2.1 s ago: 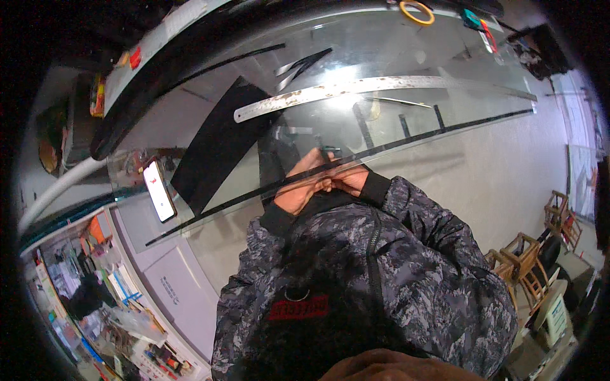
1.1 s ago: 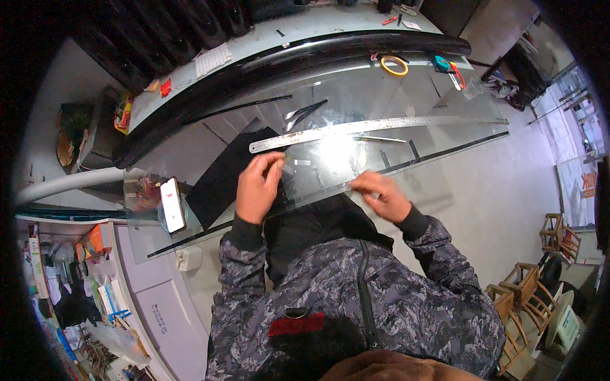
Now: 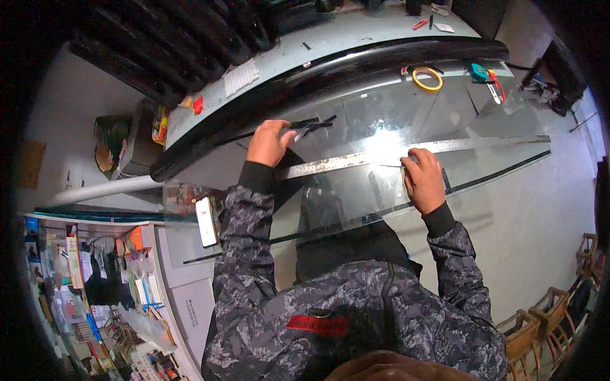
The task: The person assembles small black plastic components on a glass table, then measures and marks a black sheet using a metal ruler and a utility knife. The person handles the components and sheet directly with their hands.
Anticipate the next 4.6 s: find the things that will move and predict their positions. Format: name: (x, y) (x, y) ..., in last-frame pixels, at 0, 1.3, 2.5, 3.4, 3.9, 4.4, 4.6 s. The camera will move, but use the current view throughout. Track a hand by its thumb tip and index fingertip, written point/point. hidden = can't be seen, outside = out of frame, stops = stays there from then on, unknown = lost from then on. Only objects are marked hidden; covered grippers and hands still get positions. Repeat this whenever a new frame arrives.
black plastic sheet: (284, 179) (264, 196) (281, 200) (288, 206) (323, 189) (341, 195) (341, 195)
long metal ruler: (410, 150) (410, 150) (410, 150) (427, 152) (414, 154) stops
slim silver utility knife: (396, 166) (398, 165) (396, 172) (405, 175) (414, 161) (412, 161) (408, 160)
left hand: (293, 136)/(286, 125) (294, 182)/(272, 158) (309, 173)/(295, 150) (370, 226)/(360, 190) (357, 223)/(346, 193) (377, 236)/(364, 202) (386, 232)/(375, 199)
right hand: (408, 174)/(405, 159) (415, 172)/(411, 157) (405, 175)/(408, 166) (406, 175)/(407, 170) (413, 162)/(418, 148) (410, 163)/(413, 150) (408, 158)/(411, 148)

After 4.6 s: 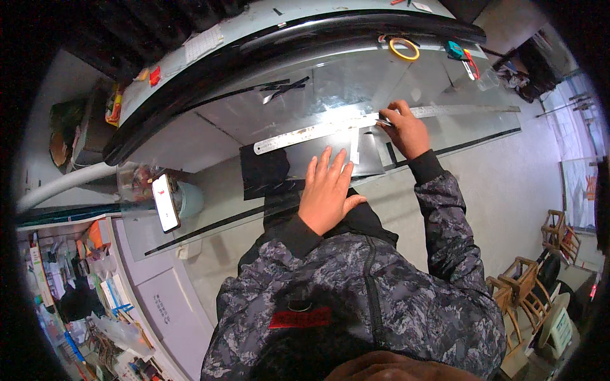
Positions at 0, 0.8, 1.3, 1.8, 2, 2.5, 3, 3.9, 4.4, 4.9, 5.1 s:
black plastic sheet: (311, 162) (310, 166) (310, 164) (307, 164) (309, 163) (309, 164) (307, 164) (307, 163) (264, 153) (287, 154) (271, 154)
long metal ruler: (383, 117) (383, 114) (383, 114) (389, 119) (379, 114) (379, 111) (385, 107) (377, 104) stops
slim silver utility knife: (386, 123) (373, 146) (397, 127) (376, 140) (378, 124) (369, 126) (360, 123) (390, 113) stops
left hand: (361, 199)/(349, 165) (335, 193)/(330, 162) (338, 188)/(331, 157) (333, 179)/(326, 156) (332, 180)/(327, 156) (333, 177)/(330, 153) (328, 176)/(326, 151) (325, 176)/(323, 151) (281, 157)/(271, 136) (309, 161)/(302, 137) (294, 160)/(284, 138)
right hand: (380, 124)/(383, 114) (384, 159)/(369, 148) (402, 122)/(394, 110) (383, 135)/(373, 126) (385, 125)/(375, 115) (377, 122)/(373, 117) (370, 120)/(366, 114) (395, 113)/(389, 107) (394, 111)/(389, 103) (398, 116)/(392, 106) (401, 115)/(392, 104)

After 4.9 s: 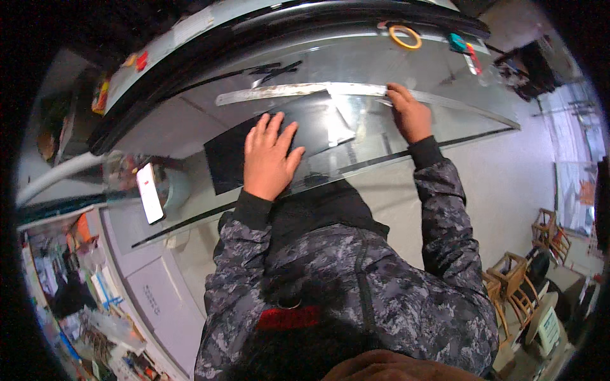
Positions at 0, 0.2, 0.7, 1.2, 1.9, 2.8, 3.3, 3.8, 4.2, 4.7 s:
black plastic sheet: (276, 141) (260, 140) (265, 136) (268, 140) (268, 140) (284, 144) (288, 151) (287, 152) (296, 152) (294, 151)
left hand: (299, 149)/(293, 123) (284, 147)/(274, 124) (291, 147)/(285, 124) (323, 160)/(316, 150) (325, 182)/(319, 147) (327, 167)/(322, 138) (329, 177)/(325, 146) (327, 180)/(323, 149) (337, 181)/(333, 150) (316, 158)/(304, 127)

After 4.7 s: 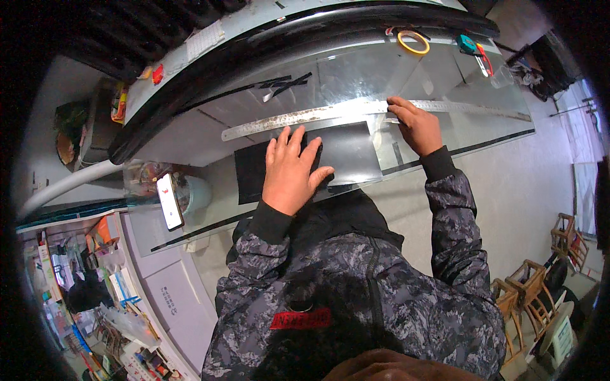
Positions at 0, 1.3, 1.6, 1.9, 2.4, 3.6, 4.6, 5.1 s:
slim silver utility knife: (394, 121) (395, 116) (390, 116) (377, 125) (378, 126) (368, 128) stops
left hand: (328, 170)/(316, 139) (320, 143)/(312, 119) (331, 152)/(326, 129) (366, 182)/(368, 157) (354, 169)/(349, 144) (358, 163)/(357, 141) (358, 164)/(358, 141) unknown
right hand: (401, 118)/(392, 107) (402, 118)/(396, 105) (398, 117)/(390, 104) (387, 133)/(374, 108) (396, 133)/(374, 108) (383, 134)/(378, 126) (376, 136)/(377, 132) (375, 137)/(378, 134)

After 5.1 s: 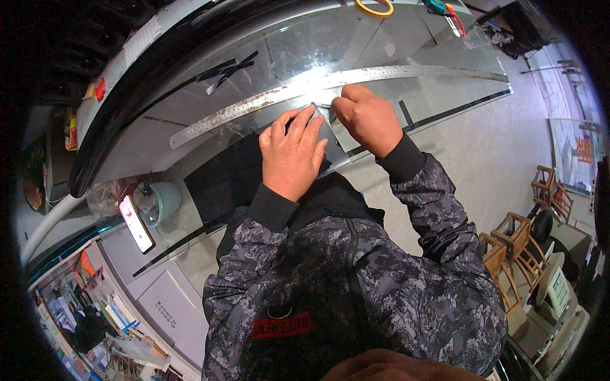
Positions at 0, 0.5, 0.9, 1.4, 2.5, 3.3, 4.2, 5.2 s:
black plastic sheet: (265, 161) (265, 162) (264, 161) hidden (264, 162) (257, 165) (262, 176) (262, 183)
slim silver utility knife: (328, 107) (329, 109) (328, 111) (327, 113) (326, 115) (341, 119) (343, 129) (336, 150)
right hand: (339, 112)/(342, 108) (339, 114)/(344, 112) (343, 119)/(343, 116) (336, 120)/(342, 119) (337, 128)/(340, 125) (344, 129)/(350, 125) (346, 139)/(354, 136) (341, 163)/(349, 161)

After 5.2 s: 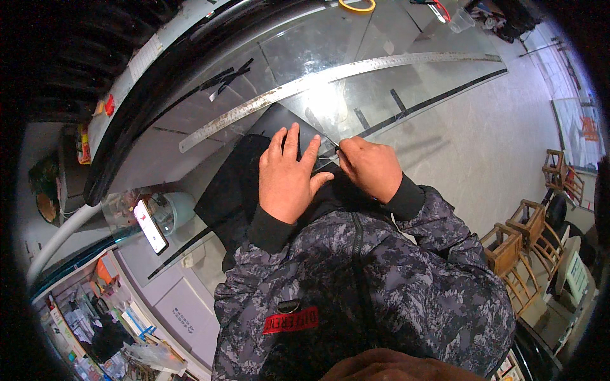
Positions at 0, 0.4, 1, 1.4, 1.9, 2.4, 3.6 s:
black plastic sheet: (267, 181) (271, 191) (277, 193) (278, 192) (277, 192) (277, 193) (283, 200)

